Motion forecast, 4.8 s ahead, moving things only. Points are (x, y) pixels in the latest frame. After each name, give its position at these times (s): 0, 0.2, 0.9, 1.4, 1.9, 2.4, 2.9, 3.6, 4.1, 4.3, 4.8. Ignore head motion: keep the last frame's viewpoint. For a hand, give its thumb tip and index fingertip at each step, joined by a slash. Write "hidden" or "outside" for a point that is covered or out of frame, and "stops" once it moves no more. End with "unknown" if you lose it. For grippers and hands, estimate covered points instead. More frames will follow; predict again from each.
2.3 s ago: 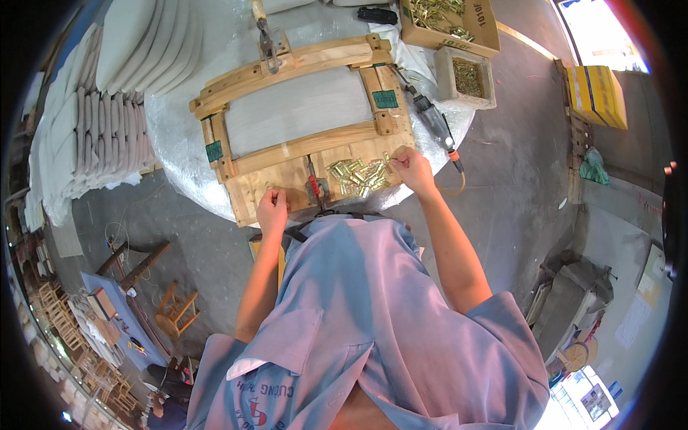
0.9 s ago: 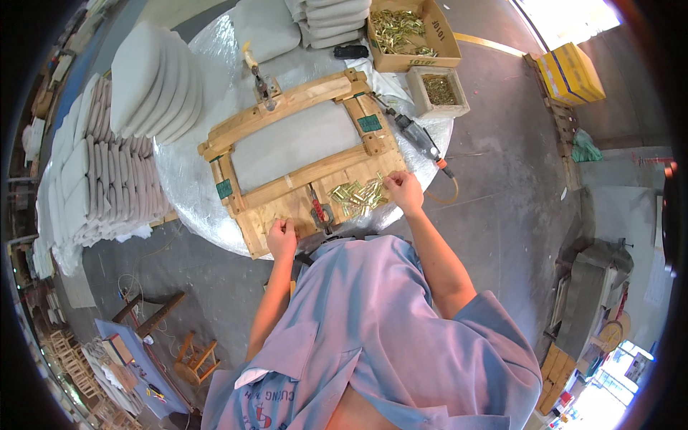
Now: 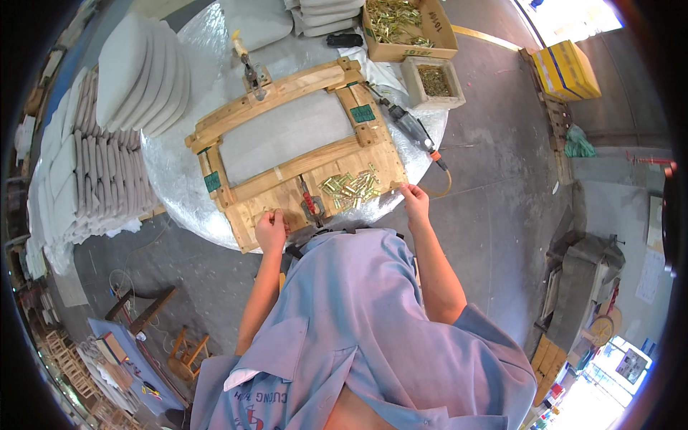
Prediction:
small brass bracket: hidden hidden hidden hidden hidden hidden hidden hidden (343, 176) (332, 182) (312, 193)
left hand: (279, 209)/(281, 221) (279, 209)/(280, 222) (278, 209)/(281, 223) (276, 209)/(280, 223) (276, 209)/(280, 223) (275, 209)/(280, 223) (277, 209)/(281, 220) (317, 197)/(320, 201) (316, 190)/(319, 195) (326, 184)/(331, 186) (310, 192)/(319, 192)
right hand: (401, 183)/(400, 186) (396, 187)/(394, 190) (402, 192)/(401, 195) (395, 193)/(394, 196) (392, 191)/(392, 195) (398, 195)/(392, 194) (367, 197)/(367, 192) (341, 185)/(347, 177) (345, 178)/(350, 175) (341, 184)/(341, 178) (369, 215)/(366, 210)

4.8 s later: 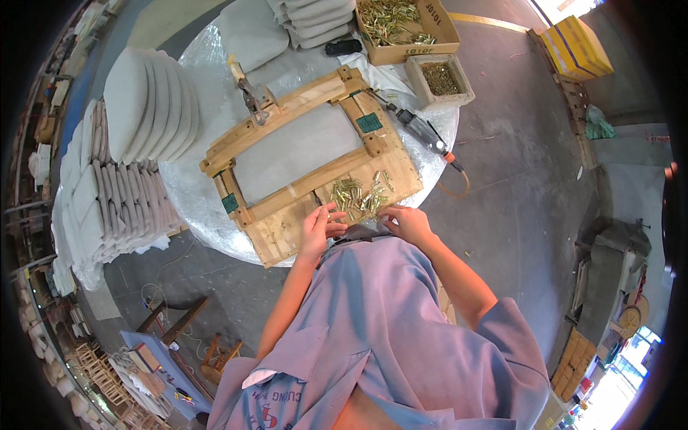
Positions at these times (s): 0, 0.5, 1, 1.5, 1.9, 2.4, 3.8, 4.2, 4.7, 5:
grey pneumatic screwdriver with orange collar: (421, 130) (421, 130) (421, 130) (421, 130) (421, 130) (421, 130) (420, 130) (371, 213) (392, 204) (415, 219)
small brass bracket: (327, 206) (265, 187) (233, 173) (236, 172) (237, 170) (240, 169) hidden hidden hidden hidden
small brass bracket: (381, 214) (383, 208) (384, 210) (377, 135) (352, 105) (354, 105) hidden hidden hidden hidden
left hand: (324, 207)/(335, 204) (265, 185)/(273, 190) (238, 176)/(240, 177) (240, 176)/(238, 170) (241, 174)/(241, 171) (244, 171)/(239, 173) (253, 174)/(245, 174) (356, 192)/(363, 190) (331, 176)/(365, 182) (359, 187)/(381, 200)
right hand: (386, 223)/(384, 218) (383, 222)/(385, 218) (388, 222)/(390, 217) (378, 140)/(379, 139) (352, 110)/(355, 107) (353, 111)/(356, 106) (417, 148)/(429, 135) (376, 234)/(380, 194) (369, 238)/(392, 186) (385, 230)/(407, 179)

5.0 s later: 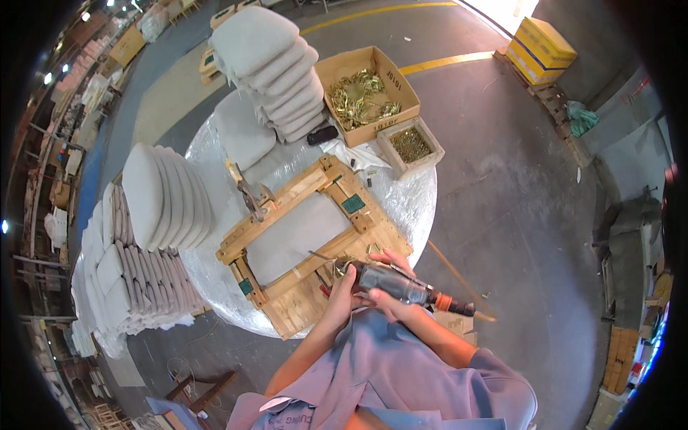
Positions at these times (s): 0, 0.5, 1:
grey pneumatic screwdriver with orange collar: (392, 284) (446, 176) (446, 166)
left hand: (347, 264)/(371, 271) (295, 281)/(306, 281) (301, 279)/(312, 279)
right hand: (371, 297)/(385, 250) (434, 168)/(453, 158) (432, 160)/(452, 151)

